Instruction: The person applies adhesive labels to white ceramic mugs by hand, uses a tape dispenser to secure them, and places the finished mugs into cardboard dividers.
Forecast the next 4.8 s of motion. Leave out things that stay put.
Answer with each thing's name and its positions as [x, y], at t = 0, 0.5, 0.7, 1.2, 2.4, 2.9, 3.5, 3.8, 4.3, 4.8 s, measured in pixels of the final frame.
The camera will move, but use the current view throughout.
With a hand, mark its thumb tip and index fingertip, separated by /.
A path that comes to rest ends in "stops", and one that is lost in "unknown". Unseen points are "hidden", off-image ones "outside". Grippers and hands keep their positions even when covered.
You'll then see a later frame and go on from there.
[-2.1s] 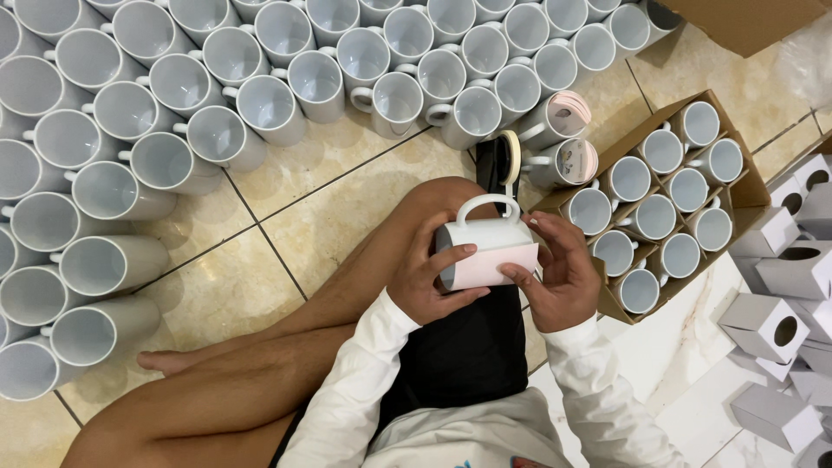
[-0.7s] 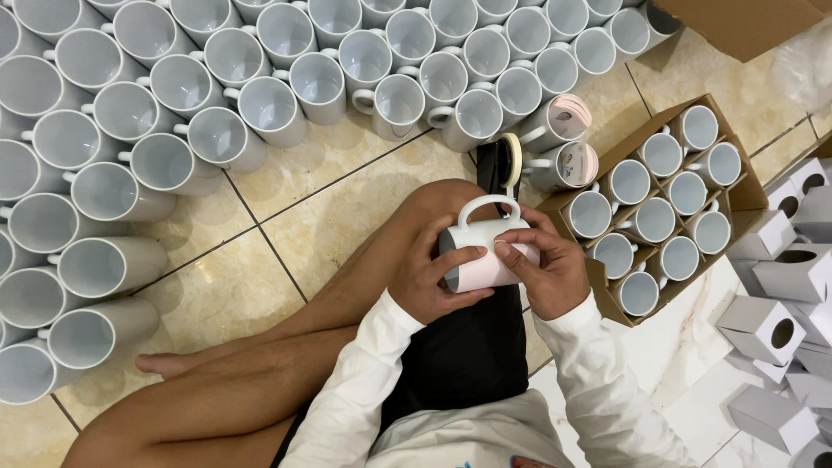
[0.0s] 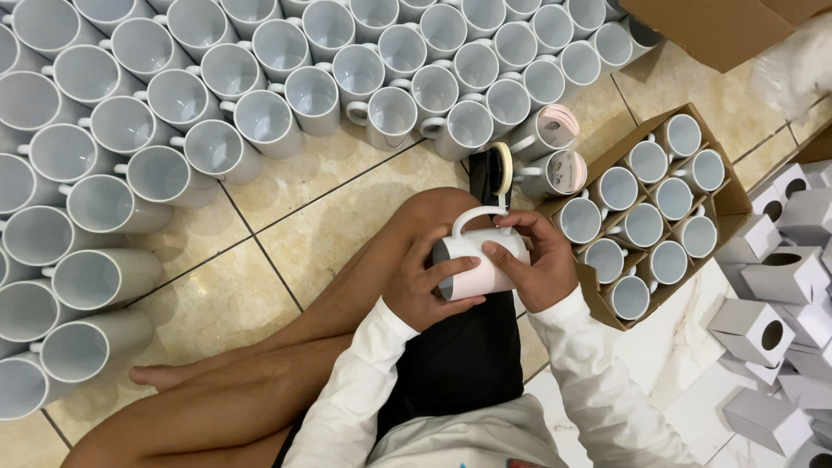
white ceramic mug: [480, 261] [472, 253] [476, 253] [475, 255] [476, 246] [477, 250] [474, 244] [474, 244] [472, 241] [494, 292]
pink paper label: [480, 276] [476, 263] [477, 263] [478, 265] [478, 253] [480, 257] [476, 251] [477, 251] [472, 246] hidden
left hand: [479, 297]/[477, 261] [472, 291]/[455, 244] [472, 291]/[456, 245] [473, 290]/[456, 247] [477, 288]/[453, 232] [478, 293]/[458, 236] [475, 281]/[454, 229] [476, 282]/[456, 229] [476, 267]/[438, 281] [466, 285]/[467, 266]
right hand: [484, 246]/[503, 225] [544, 226]/[540, 209] [517, 229]/[522, 215] [505, 222]/[505, 221] [500, 293]/[543, 295] [481, 276]/[530, 279] [481, 270]/[512, 276] [485, 269]/[517, 239] [487, 266]/[492, 279] [541, 270]/[556, 303]

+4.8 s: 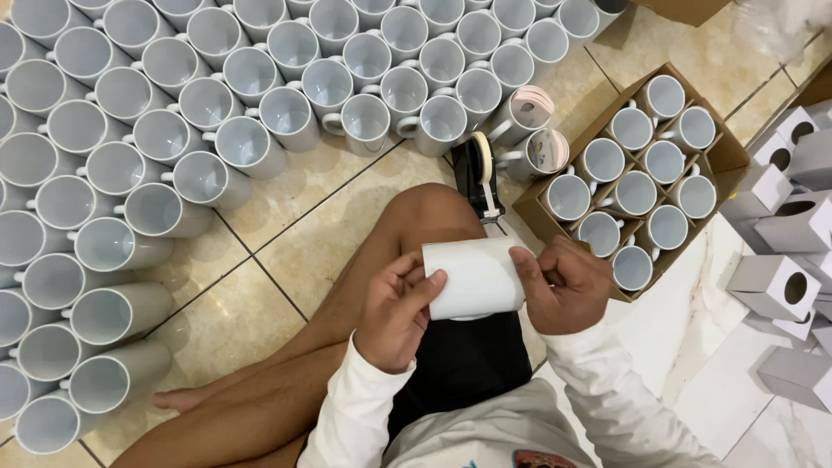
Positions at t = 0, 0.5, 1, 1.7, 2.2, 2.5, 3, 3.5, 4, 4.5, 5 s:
white ceramic mug: [472, 277] [458, 253] [460, 252] [456, 250] [445, 253] [445, 252] [452, 254] stops
pink paper label: hidden hidden [553, 148] [547, 170] [455, 239] [462, 244] [458, 255] stops
left hand: [444, 274]/[445, 255] [452, 262]/[449, 253] [454, 263]/[445, 282] [445, 275]/[442, 252] [443, 274]/[437, 244] [451, 277]/[438, 248] [438, 268]/[442, 248] [429, 262]/[431, 259] [449, 286]/[419, 233] [457, 292]/[439, 238] [455, 287]/[431, 235]
right hand: [514, 249]/[534, 279] [549, 170]/[557, 168] [553, 161]/[569, 155] [562, 179]/[571, 167] [459, 288]/[438, 276] [450, 271]/[459, 248] [461, 269]/[462, 245] [452, 279]/[462, 242] [460, 278]/[465, 242] [464, 278]/[472, 240] [522, 224]/[523, 212]

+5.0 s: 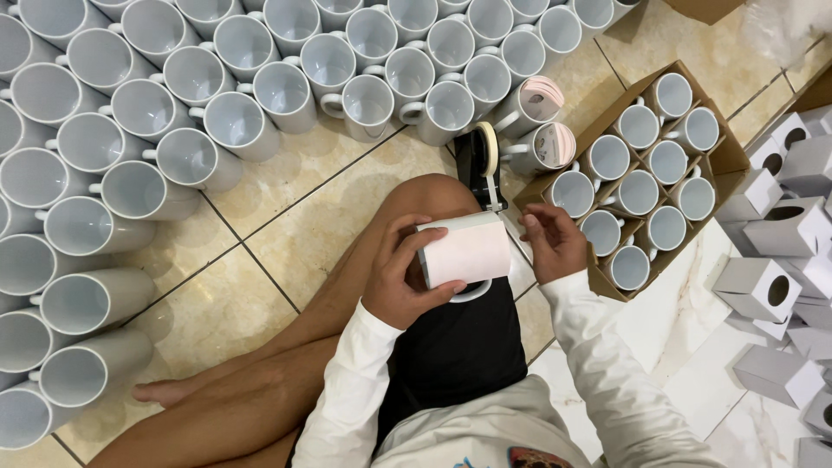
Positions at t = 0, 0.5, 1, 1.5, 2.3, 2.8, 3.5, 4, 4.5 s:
left hand: [464, 284]/[441, 229] [466, 284]/[444, 233] [469, 280]/[445, 230] [468, 276]/[444, 227] [461, 276]/[441, 227] [459, 278]/[442, 233] [463, 286]/[446, 238] [464, 295]/[449, 247] [466, 295]/[458, 247]
right hand: [528, 218]/[530, 206] [492, 204]/[492, 203] [495, 215]/[497, 212] [494, 218]/[516, 219] [462, 224]/[462, 219] [456, 227]/[457, 209] [456, 222]/[473, 208] [464, 224]/[476, 215] [463, 233]/[478, 217]

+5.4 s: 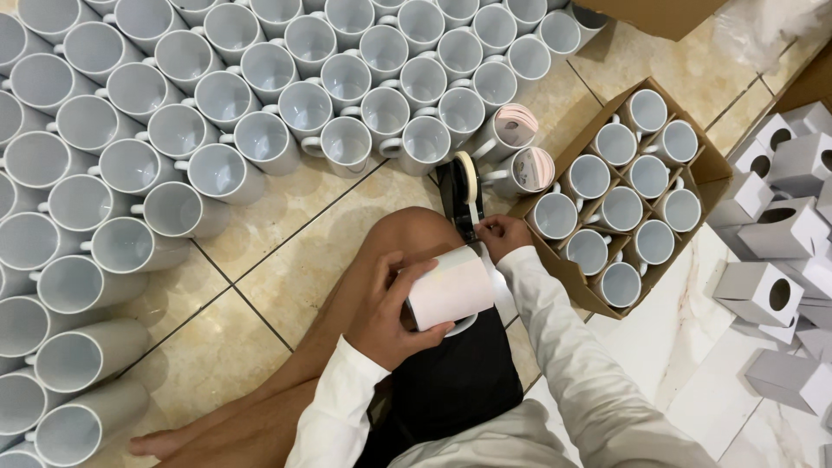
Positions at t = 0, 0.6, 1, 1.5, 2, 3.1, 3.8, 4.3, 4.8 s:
white ceramic mug: [447, 287] [446, 288] [445, 286] [444, 285] [442, 285] [492, 300] [630, 296] [724, 219] [746, 206]
pink paper label: [451, 294] [449, 295] [447, 291] [448, 289] [446, 289] hidden hidden [706, 205] [727, 194]
left hand: [451, 329]/[432, 264] [449, 328]/[430, 263] [449, 324]/[427, 261] [452, 326]/[423, 260] [446, 325]/[420, 262] [512, 319]/[487, 262] [644, 327]/[652, 274] [595, 307]/[608, 267] [561, 287]/[567, 292]
right hand: [478, 228]/[480, 226] [486, 242]/[508, 236] [501, 269]/[529, 275] [460, 314]/[505, 311] [462, 309]/[504, 305] [490, 297]/[491, 254] [633, 269]/[633, 264] [751, 202]/[745, 204] [792, 199]/[765, 185]

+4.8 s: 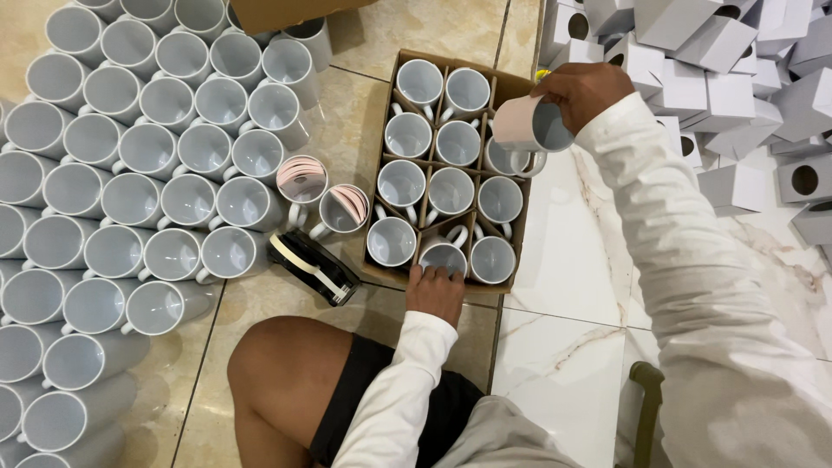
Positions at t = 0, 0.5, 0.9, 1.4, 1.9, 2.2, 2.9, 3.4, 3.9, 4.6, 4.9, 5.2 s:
white ceramic mug: [533, 125] [534, 121] [528, 116] [517, 123] [517, 129] [515, 131] [515, 128] [515, 128] [515, 128] hidden hidden hidden
left hand: [442, 288]/[450, 290] [438, 310]/[446, 311] [441, 301]/[450, 288] [489, 287]/[474, 267] [505, 274]/[486, 239] [521, 264]/[502, 224] [488, 268]/[479, 245] [476, 273]/[468, 257] [426, 248]/[417, 230] outside outside outside
right hand: [564, 94]/[535, 95] [549, 91]/[522, 93] [537, 83]/[514, 91] [518, 94]/[494, 95] [518, 99]/[495, 106] [513, 112]/[491, 110] [536, 164]/[551, 143] [508, 175]/[539, 154] [428, 207]/[424, 184] outside outside outside

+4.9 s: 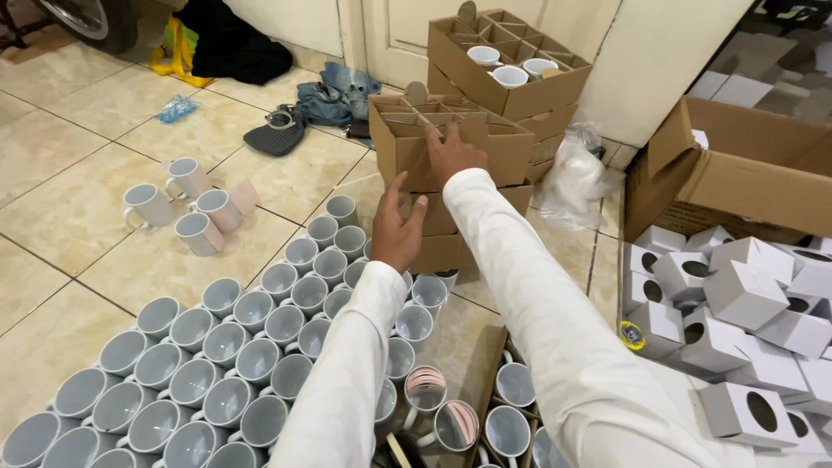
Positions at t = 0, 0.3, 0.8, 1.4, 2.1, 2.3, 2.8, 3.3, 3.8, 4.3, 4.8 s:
cardboard tray with dividers: [450, 140] [451, 141] [509, 161] [590, 403] [579, 403] [577, 403] [581, 392] stops
left hand: [423, 198]/[404, 173] [414, 204]/[394, 179] [481, 279]/[430, 247] outside/[511, 462] outside outside outside outside outside outside outside
right hand: [441, 164]/[432, 136] [437, 177]/[436, 153] [505, 264]/[500, 254] outside outside outside outside outside outside outside outside

